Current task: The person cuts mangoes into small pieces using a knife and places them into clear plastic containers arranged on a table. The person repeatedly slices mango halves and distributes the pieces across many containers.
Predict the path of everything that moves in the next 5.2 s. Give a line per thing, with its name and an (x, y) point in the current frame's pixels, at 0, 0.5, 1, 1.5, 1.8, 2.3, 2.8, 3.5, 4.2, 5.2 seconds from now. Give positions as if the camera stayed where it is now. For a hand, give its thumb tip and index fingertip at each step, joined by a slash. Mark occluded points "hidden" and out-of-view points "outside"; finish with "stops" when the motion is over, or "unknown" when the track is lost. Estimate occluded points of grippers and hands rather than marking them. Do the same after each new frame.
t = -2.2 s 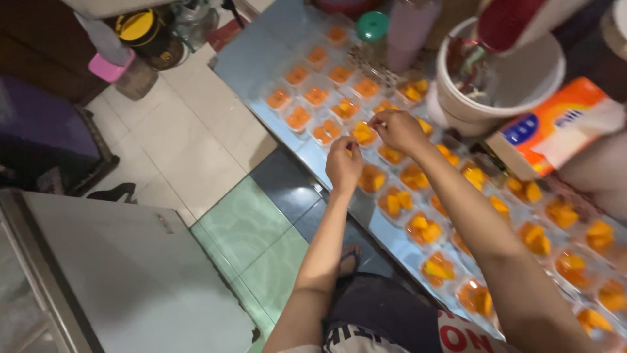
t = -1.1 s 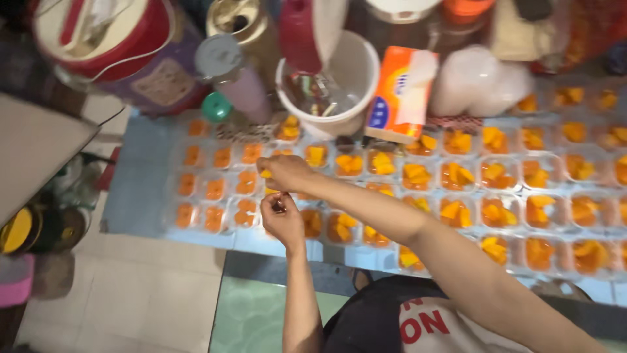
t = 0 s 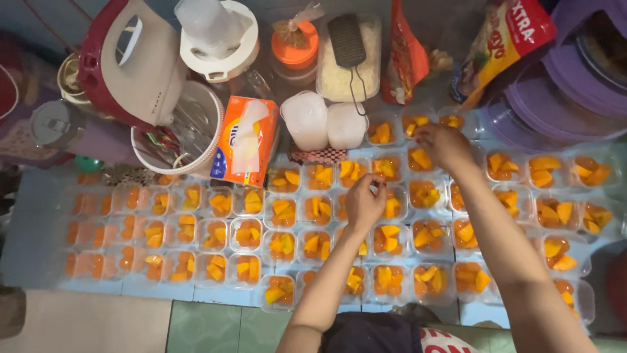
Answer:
left hand: (383, 184)/(380, 181) (376, 185)/(374, 183) (376, 187)/(372, 186) (382, 196)/(379, 193) (392, 202)/(389, 198) (466, 214)/(462, 209) (563, 229)/(559, 223) (600, 189)/(602, 182) (618, 158)/(626, 139) outside
right hand: (417, 144)/(415, 133) (393, 132)/(383, 131) (425, 121)/(420, 116) (432, 140)/(428, 137) (438, 164)/(437, 159) (570, 195)/(569, 187) outside outside outside outside

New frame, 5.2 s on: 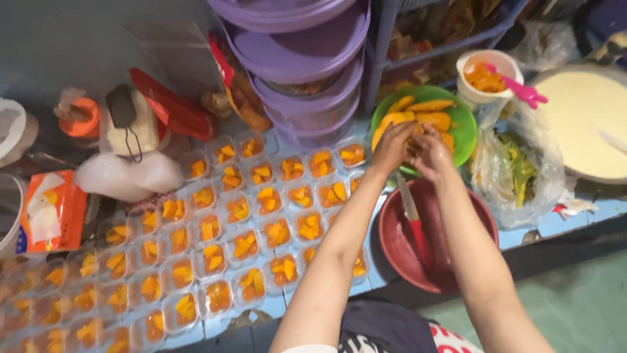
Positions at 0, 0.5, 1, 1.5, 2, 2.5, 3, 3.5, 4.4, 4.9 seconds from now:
red-handled kitchen knife: (413, 218) (413, 218) (413, 218) (452, 199) (416, 199) (413, 196) (422, 186) (433, 182) (442, 183) (442, 181)
large peeled mango slab: (395, 127) (391, 133) (385, 157) (401, 156) (406, 159) (407, 156) (411, 156) (412, 157) (425, 166) (428, 168)
left hand: (410, 138)/(416, 115) (386, 127)/(374, 121) (378, 132)/(391, 135) (393, 136)/(392, 130) (396, 138)/(399, 138) (394, 135)/(398, 128) (397, 135)/(399, 127) (400, 135)/(402, 126) (414, 145)/(418, 133) (418, 148)/(423, 135)
right hand: (418, 133)/(421, 119) (402, 140)/(404, 126) (416, 212)/(433, 195) (438, 195)/(448, 184) (415, 207)/(433, 176) (415, 201)/(436, 174) (423, 191)/(438, 167) (432, 190)/(451, 164) (448, 192)/(465, 180) (451, 191)/(465, 181)

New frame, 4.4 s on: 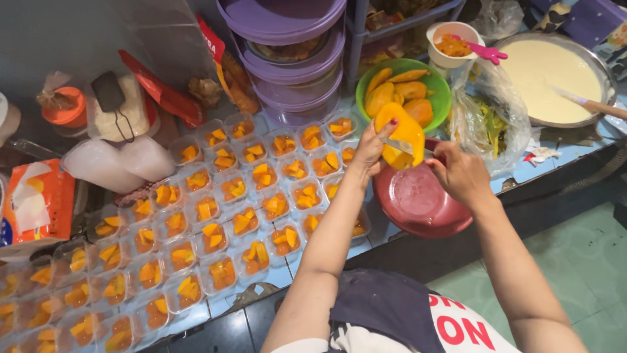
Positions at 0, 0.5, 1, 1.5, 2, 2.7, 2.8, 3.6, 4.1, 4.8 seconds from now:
red-handled kitchen knife: (419, 152) (420, 151) (428, 150) (417, 140) (424, 149) (426, 162) (424, 160) (417, 155) (411, 157) (390, 161)
large peeled mango slab: (401, 135) (403, 138) (401, 138) (409, 155) (400, 174) (402, 168) (401, 169) (414, 162) (408, 165) (413, 161)
left hand: (391, 122)/(394, 111) (395, 125)/(399, 113) (395, 128)/(398, 116) (403, 140)/(410, 127) (406, 156)/(417, 149) (409, 161)/(417, 157) (409, 170)/(420, 164) (405, 179)/(402, 154) (404, 181)/(397, 163) (413, 177)/(406, 153)
right hand: (428, 163)/(442, 150) (431, 163)/(443, 151) (436, 156)/(446, 146) (435, 150)/(439, 144) (430, 152)/(437, 147) (409, 179)/(410, 161) (415, 177)/(413, 163) (430, 163)/(429, 153) (419, 163)/(417, 150) (422, 160)/(417, 161)

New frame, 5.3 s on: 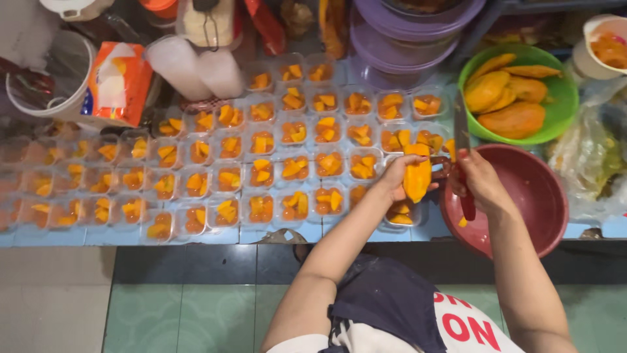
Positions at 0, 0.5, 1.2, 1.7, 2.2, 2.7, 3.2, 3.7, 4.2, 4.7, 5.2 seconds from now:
red-handled kitchen knife: (463, 157) (350, 135) (395, 62) (410, 61) (410, 63) (468, 127) (449, 144) stops
large peeled mango slab: (417, 176) (353, 170) (333, 141) (330, 137) (324, 137) (315, 137) (321, 140) (309, 143) (305, 146) stops
left hand: (423, 158)/(435, 151) (355, 149)/(367, 146) (329, 125)/(345, 117) (327, 120)/(341, 112) (320, 120)/(334, 111) (309, 120)/(321, 112) (318, 124)/(329, 116) (304, 127)/(315, 118) (301, 130)/(310, 123) stops
right hand: (463, 149)/(449, 158) (369, 157)/(368, 141) (415, 110)/(410, 101) (433, 89)/(420, 83) (430, 88)/(428, 82) (472, 162)/(491, 151) (433, 159)/(430, 151) (380, 157)/(371, 149) (372, 147)/(367, 143) (368, 159)/(361, 147) (383, 154)/(379, 149)

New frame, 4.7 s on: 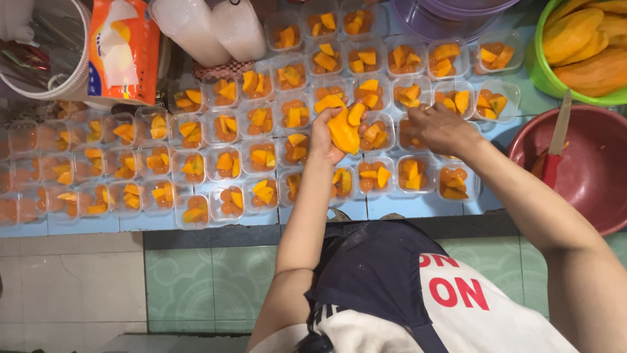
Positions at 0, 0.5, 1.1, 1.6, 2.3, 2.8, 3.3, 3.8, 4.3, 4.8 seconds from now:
large peeled mango slab: (343, 128) (344, 131) (332, 134) (326, 133) (317, 136) (309, 135) (284, 146) (281, 151) (271, 156) (265, 160)
left hand: (337, 110)/(347, 100) (338, 112)/(348, 100) (324, 115)/(335, 103) (316, 117)/(327, 104) (308, 119)/(317, 107) (299, 117)/(308, 105) (271, 129)/(278, 114) (267, 136)/(274, 121) (255, 142)/(262, 126) (249, 147)/(255, 131)
right hand: (415, 137)/(407, 122) (434, 131)/(429, 125) (389, 127)/(389, 127) (397, 123)/(381, 127) (406, 132)/(385, 128) (384, 159)/(370, 160) (361, 177)/(346, 172) (361, 177)/(355, 177) (335, 175)/(323, 178) (336, 167)/(315, 170)

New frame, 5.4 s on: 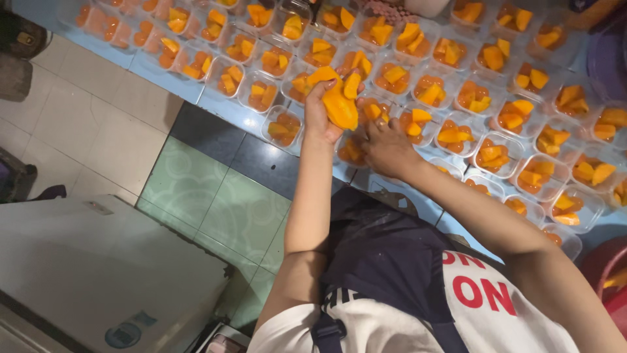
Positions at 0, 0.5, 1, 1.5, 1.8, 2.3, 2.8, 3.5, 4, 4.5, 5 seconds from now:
large peeled mango slab: (339, 104) (320, 112) (328, 122) (380, 111) (462, 116) (556, 144) (603, 169) (623, 175) (626, 178) outside (624, 178)
left hand: (331, 82)/(342, 68) (317, 90)/(332, 81) (335, 118)/(337, 102) (351, 78)/(395, 79) (443, 75)/(492, 88) (565, 110)/(596, 123) outside/(623, 138) outside outside outside outside
right hand: (365, 156)/(358, 142) (354, 137)/(350, 131) (365, 116)/(359, 112) (416, 127)/(410, 119) (576, 162)/(589, 153) (611, 227)/outside outside (616, 233)/outside (622, 235)/outside (616, 223)/outside (617, 222)/outside

